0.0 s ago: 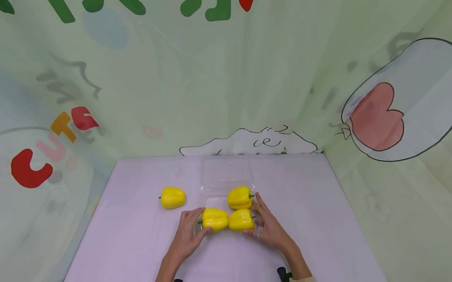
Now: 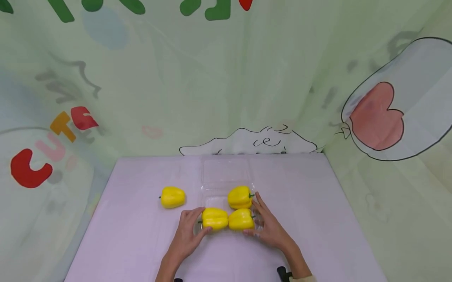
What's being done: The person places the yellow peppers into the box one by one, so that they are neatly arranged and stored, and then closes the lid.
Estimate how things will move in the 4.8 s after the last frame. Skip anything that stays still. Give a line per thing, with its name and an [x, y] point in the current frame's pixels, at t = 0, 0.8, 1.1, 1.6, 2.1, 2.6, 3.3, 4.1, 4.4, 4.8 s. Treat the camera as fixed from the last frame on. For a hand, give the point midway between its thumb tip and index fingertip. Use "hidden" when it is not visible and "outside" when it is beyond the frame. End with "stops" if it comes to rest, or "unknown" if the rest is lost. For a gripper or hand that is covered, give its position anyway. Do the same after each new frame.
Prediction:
left hand: [219, 218] [222, 218] [222, 217] [222, 215] [221, 217] [222, 217] [231, 215] [231, 217] [230, 215] [197, 195]

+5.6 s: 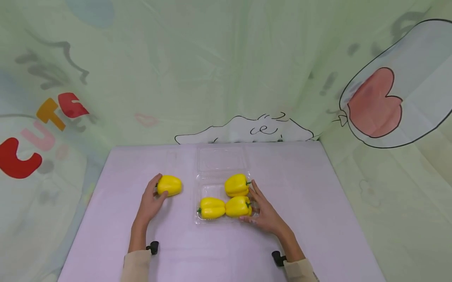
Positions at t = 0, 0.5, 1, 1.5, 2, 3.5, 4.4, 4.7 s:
yellow bell pepper: [169, 186] [169, 185] [169, 184] [174, 180] [192, 180] [211, 186] stops
left hand: [175, 182] [175, 183] [174, 183] [179, 180] [197, 180] [218, 185] stops

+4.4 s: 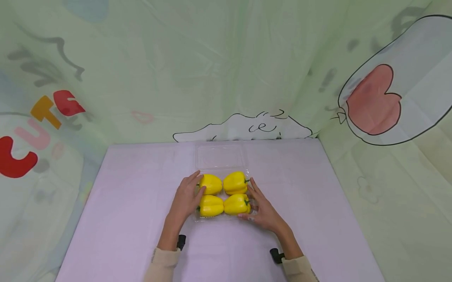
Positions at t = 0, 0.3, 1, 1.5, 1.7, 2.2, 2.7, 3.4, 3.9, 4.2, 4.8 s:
left hand: [215, 181] [217, 182] [216, 182] [217, 183] [217, 183] [217, 183] [208, 174] [206, 168] [207, 166] [206, 165] [206, 170]

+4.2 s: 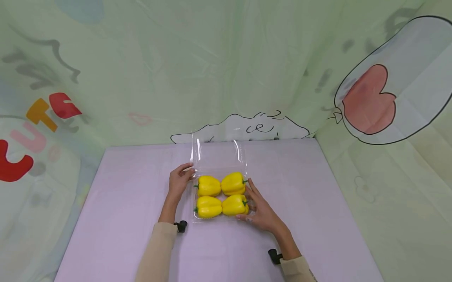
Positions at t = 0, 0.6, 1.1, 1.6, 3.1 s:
left hand: [204, 166] [204, 171] [202, 183] [202, 199] [202, 206]

